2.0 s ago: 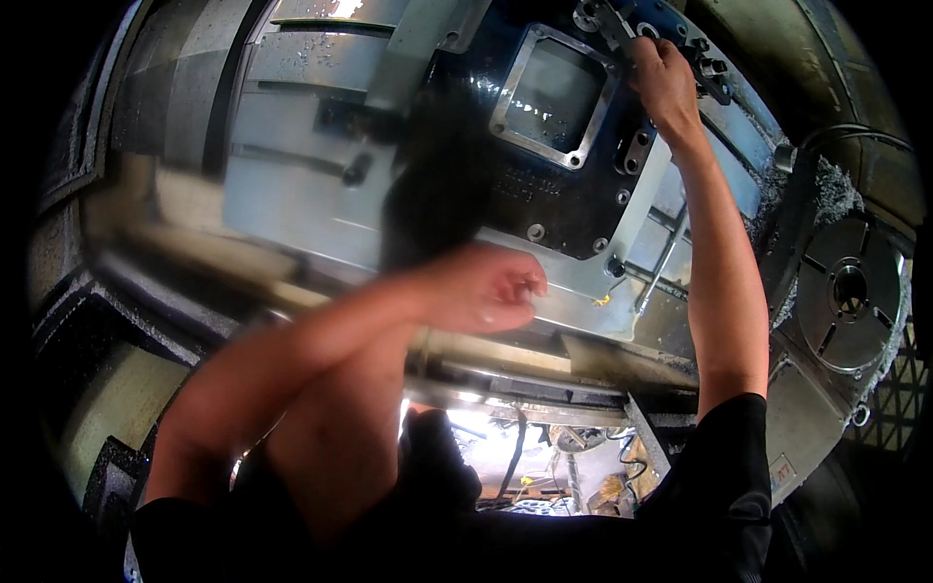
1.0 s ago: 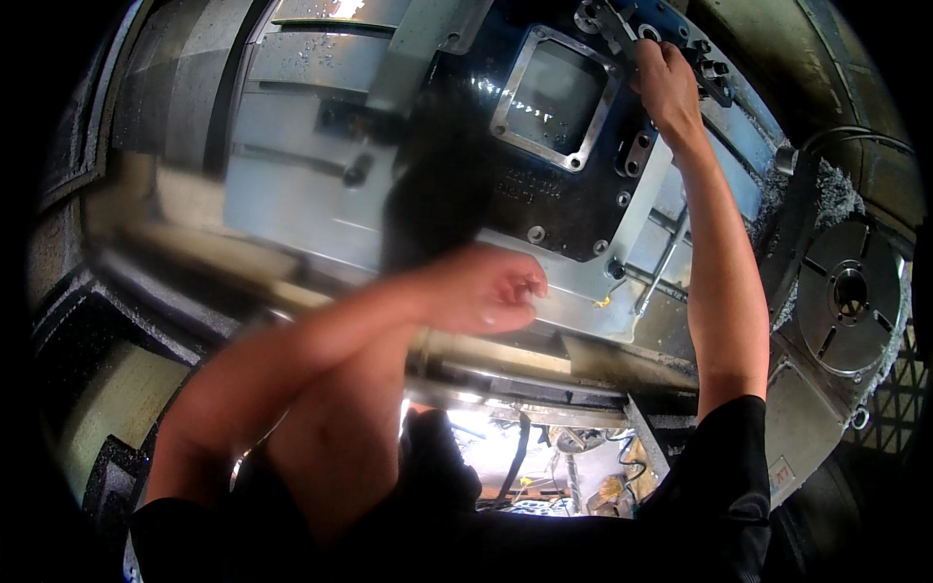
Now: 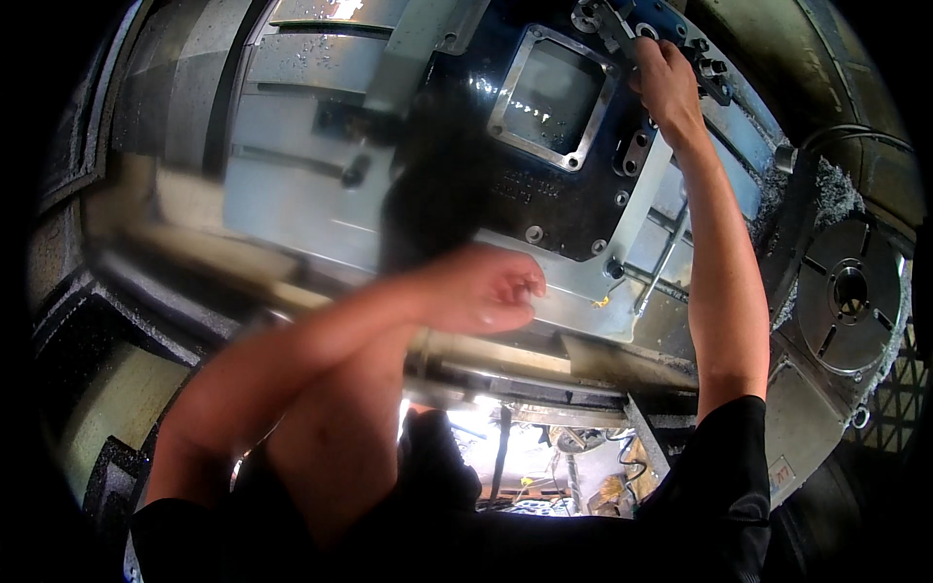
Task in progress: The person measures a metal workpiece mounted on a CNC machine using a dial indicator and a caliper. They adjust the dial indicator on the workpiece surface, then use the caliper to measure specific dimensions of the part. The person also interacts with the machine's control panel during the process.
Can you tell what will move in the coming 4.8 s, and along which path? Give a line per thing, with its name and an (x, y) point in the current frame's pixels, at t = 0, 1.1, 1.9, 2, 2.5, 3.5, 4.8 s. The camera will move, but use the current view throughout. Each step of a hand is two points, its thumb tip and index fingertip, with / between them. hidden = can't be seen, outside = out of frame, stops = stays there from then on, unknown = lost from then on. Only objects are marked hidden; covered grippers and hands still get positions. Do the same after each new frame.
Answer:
steel vernier caliper: (620, 35) (620, 35) (650, 29) (643, 75) (525, 235) (523, 246) (521, 256)
right hand: (638, 42)/(640, 48) (641, 39)/(643, 45) (667, 55)/(662, 55) (637, 100)/(647, 83) (554, 261)/(562, 214) (554, 268)/(563, 223) (551, 277)/(562, 228)

